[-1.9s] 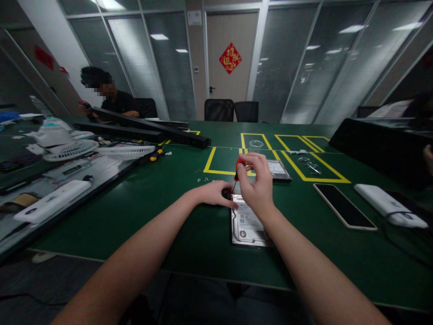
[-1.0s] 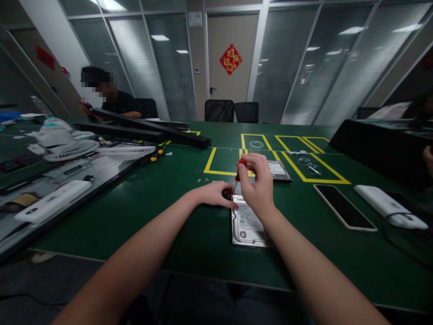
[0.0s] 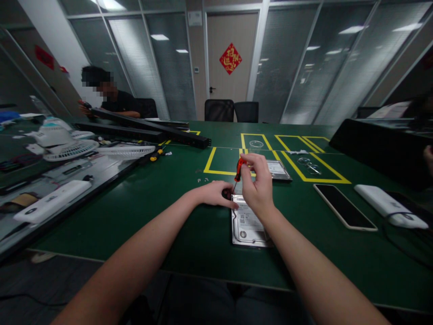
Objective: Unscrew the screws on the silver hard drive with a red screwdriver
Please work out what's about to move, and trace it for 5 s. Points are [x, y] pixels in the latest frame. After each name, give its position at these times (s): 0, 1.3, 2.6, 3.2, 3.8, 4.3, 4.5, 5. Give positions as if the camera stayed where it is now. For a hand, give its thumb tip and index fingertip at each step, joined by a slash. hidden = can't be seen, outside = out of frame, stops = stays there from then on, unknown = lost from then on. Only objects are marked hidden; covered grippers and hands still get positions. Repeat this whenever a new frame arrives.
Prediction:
right hand: [246, 164]/[239, 158] [244, 165]/[241, 158] stops

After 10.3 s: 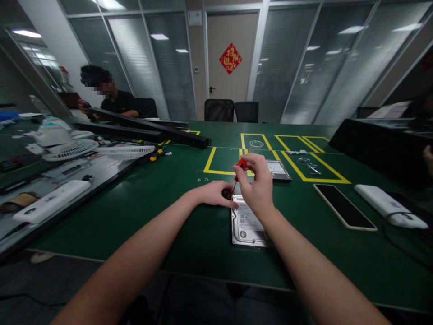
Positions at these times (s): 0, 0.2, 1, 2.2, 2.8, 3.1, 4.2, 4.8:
right hand: [238, 166]/[239, 159] [237, 167]/[238, 159] [245, 166]/[237, 155] [249, 167]/[237, 157] [248, 165]/[238, 157] [248, 165]/[239, 157] [243, 165]/[243, 161] [240, 165]/[240, 161]

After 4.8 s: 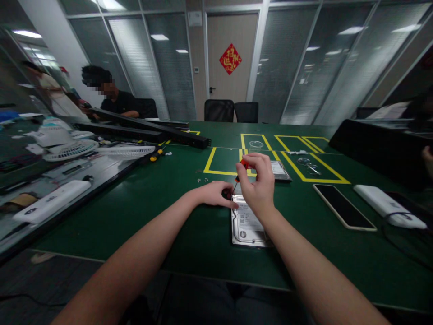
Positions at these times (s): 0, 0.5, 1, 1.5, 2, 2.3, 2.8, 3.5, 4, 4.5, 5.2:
right hand: [240, 165]/[240, 161] [249, 166]/[239, 158] [249, 165]/[239, 157] [247, 164]/[240, 158] [243, 165]/[241, 159] [242, 166]/[242, 160] [239, 165]/[243, 160] [242, 166]/[239, 159] [242, 166]/[238, 158] [246, 166]/[237, 157] [246, 164]/[239, 158]

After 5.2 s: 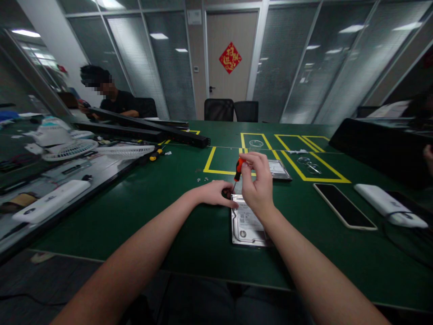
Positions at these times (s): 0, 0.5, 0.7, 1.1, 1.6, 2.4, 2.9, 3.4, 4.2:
right hand: [246, 164]/[239, 157] [246, 164]/[238, 158] [244, 164]/[237, 157] [243, 164]/[236, 158] [240, 165]/[235, 155] [238, 166]/[234, 156] [237, 168]/[233, 155] stops

